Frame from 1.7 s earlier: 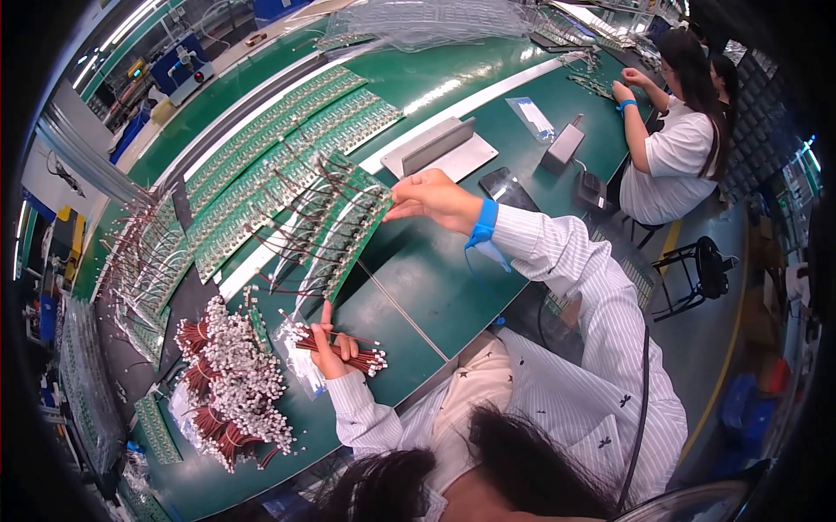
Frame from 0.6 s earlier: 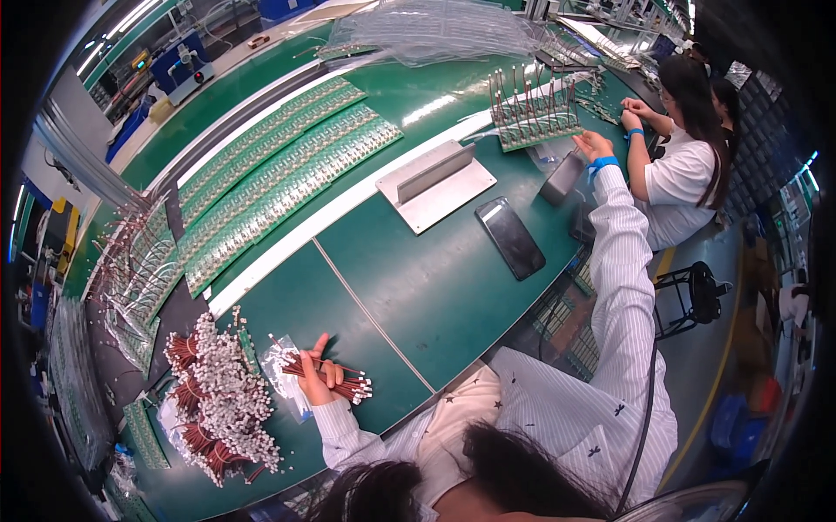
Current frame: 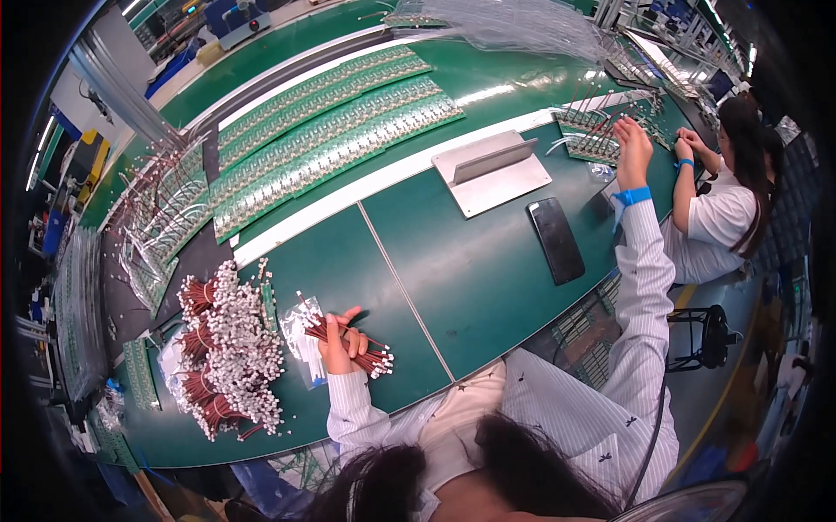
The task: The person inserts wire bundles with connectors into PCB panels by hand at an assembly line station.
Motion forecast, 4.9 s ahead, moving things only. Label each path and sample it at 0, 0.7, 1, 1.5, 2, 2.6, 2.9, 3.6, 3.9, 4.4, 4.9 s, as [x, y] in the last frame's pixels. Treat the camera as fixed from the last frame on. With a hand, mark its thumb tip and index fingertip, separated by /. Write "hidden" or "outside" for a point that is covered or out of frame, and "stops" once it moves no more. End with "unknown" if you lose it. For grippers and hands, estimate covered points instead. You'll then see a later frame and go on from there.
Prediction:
small bundle of red wires with white connectors: [346, 343] [357, 343] [363, 345] [362, 345] [355, 349] [345, 355] [349, 379] [305, 367] [294, 325] hidden hidden
green PCB panel without wires: [425, 104] [425, 104] [423, 106] [408, 102] [412, 105] [391, 281] [390, 296] stops
metal fixture with upright slotted plate: [492, 168] [492, 168] [492, 168] [492, 168] [492, 168] [492, 168] [492, 168] [477, 211] [471, 216] stops
left hand: [325, 318]/[340, 322] [345, 316]/[360, 323] [353, 317]/[369, 325] [353, 317]/[370, 324] unknown
right hand: [625, 124]/[626, 115] [416, 142]/[416, 142] [411, 135]/[417, 133] [416, 125]/[415, 126] [426, 109]/[430, 113] [473, 276]/[468, 280] [491, 206]/[483, 198] [476, 213]/[468, 205] [469, 217]/[459, 207] [442, 227]/[455, 215] [440, 206]/[454, 214]

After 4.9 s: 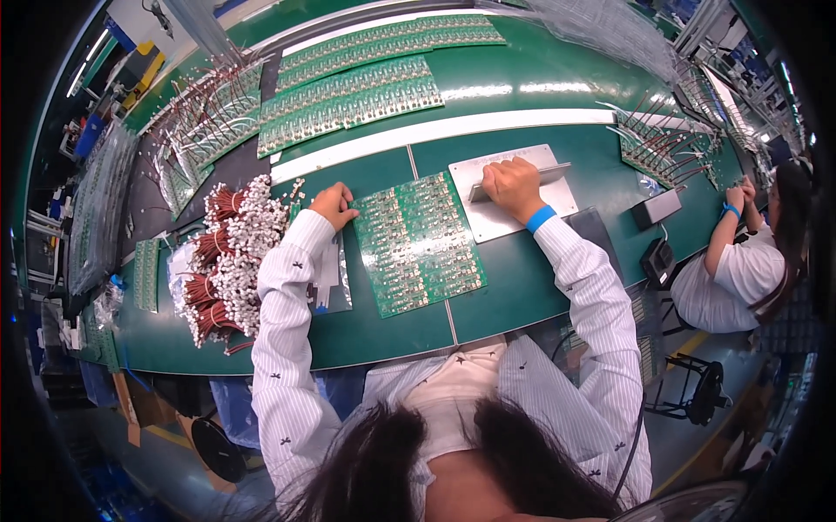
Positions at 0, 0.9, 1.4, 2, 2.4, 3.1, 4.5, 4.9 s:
green PCB panel without wires: [419, 243] [338, 196] [268, 237] [323, 201] [379, 127] [398, 127] [410, 156] [401, 156]
metal fixture with upright slotted plate: [513, 188] [503, 192] [500, 190] [447, 208] [415, 221] [414, 233] stops
left hand: [355, 214]/[346, 201] [276, 146]/[271, 152] [207, 124]/[199, 134] [275, 89]/[264, 97] outside outside [351, 218]/[349, 216] [348, 220]/[346, 218]
right hand: [484, 169]/[495, 181] [435, 202]/[452, 192] [539, 183]/[560, 163] [492, 196]/[501, 180] [461, 203]/[474, 193] [464, 169]/[451, 171] [517, 86]/[513, 85] [505, 85]/[502, 87]

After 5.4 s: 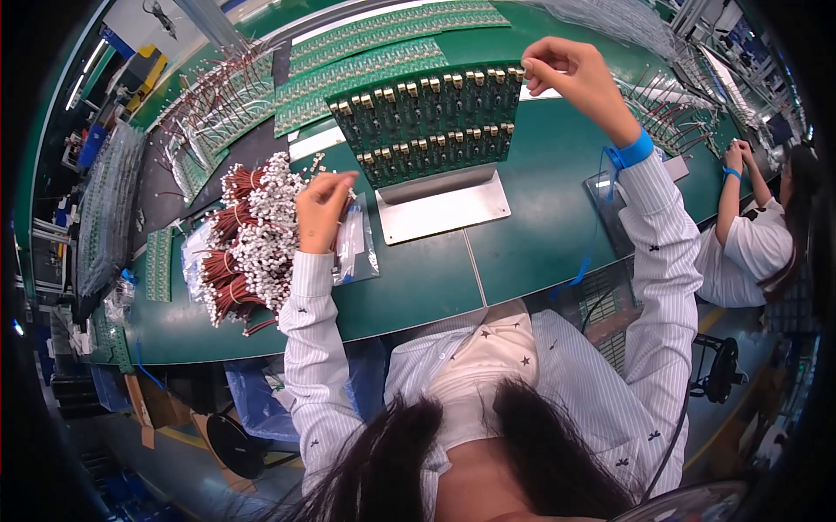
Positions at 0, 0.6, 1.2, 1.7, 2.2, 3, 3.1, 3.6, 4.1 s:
green PCB panel without wires: [430, 124] [430, 144] [446, 200] [455, 217] [453, 235] [447, 231] [450, 238] [455, 254] [455, 254]
left hand: [352, 183]/[355, 178] [322, 147]/[320, 138] [353, 250]/[344, 249] [367, 283]/[359, 282] [392, 319]/[378, 310] [393, 303]/[388, 292] [393, 301]/[391, 291] [375, 258]/[375, 255] [376, 220]/[374, 223]
right hand: [531, 63]/[528, 65] [556, 103]/[552, 100] [581, 204]/[580, 194] [574, 242]/[572, 228] [547, 284]/[548, 273] [517, 165]/[513, 167] [516, 172]/[513, 173] [516, 185]/[514, 179] [509, 189]/[508, 194]

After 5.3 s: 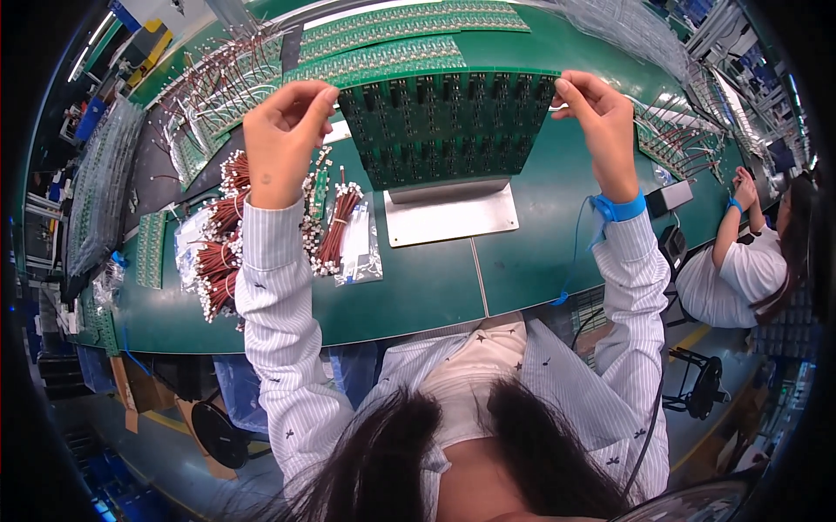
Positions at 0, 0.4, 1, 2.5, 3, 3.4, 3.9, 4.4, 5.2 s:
green PCB panel without wires: [445, 127] [444, 124] [442, 126] [460, 230] [456, 243] [453, 241] [472, 253] [469, 277] [494, 256]
left hand: [334, 92]/[334, 92] [338, 97]/[337, 97] [334, 99]/[332, 99] [361, 290]/[362, 284] [380, 313]/[382, 307] [376, 310]/[382, 304] [418, 340]/[424, 339] [460, 366]/[463, 369] [431, 253]/[428, 249]

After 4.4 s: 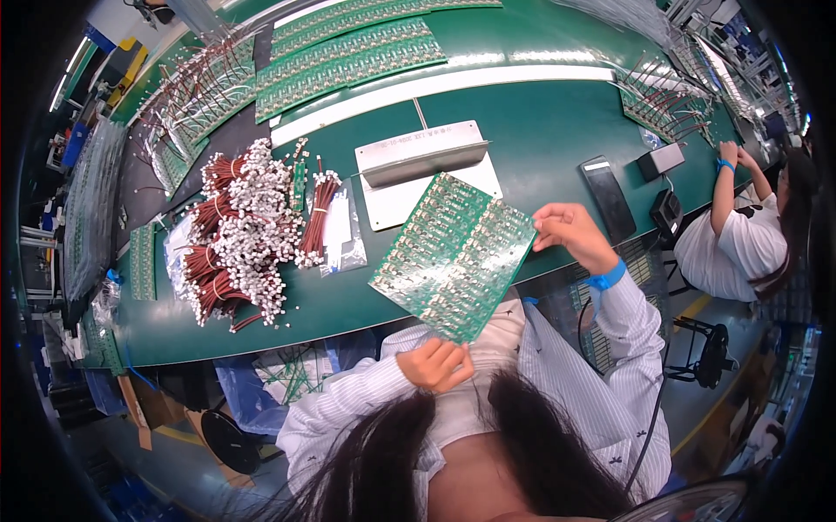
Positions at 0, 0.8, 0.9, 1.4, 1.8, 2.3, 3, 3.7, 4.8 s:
green PCB panel without wires: [455, 256] [479, 233] [479, 233] [479, 233] [479, 233] [479, 233] [479, 233] [479, 233] [461, 230]
metal fixture with upright slotted plate: [425, 168] [425, 168] [425, 168] [425, 168] [425, 168] [425, 168] [410, 171] [414, 170] [458, 123]
thin green PCB edge strip: hidden hidden hidden hidden [399, 249] [383, 224] [227, 402] hidden hidden
thin green PCB edge strip: hidden hidden hidden hidden [433, 156] [376, 217] [231, 397] hidden hidden
left hand: [455, 349]/[458, 351] [415, 236]/[412, 231] [407, 239]/[407, 232] [446, 267]/[450, 262] [386, 242]/[398, 240] [377, 227]/[386, 213] [229, 401]/[228, 396] [394, 261]/[403, 259] [396, 223]/[396, 226]
right hand: [541, 223]/[535, 224] [542, 156]/[537, 155] [579, 140]/[573, 138] [499, 152]/[489, 138] [497, 142]/[498, 139] [461, 234]/[470, 232] [466, 142]/[464, 137] [456, 162]/[453, 150] [487, 118]/[484, 106]

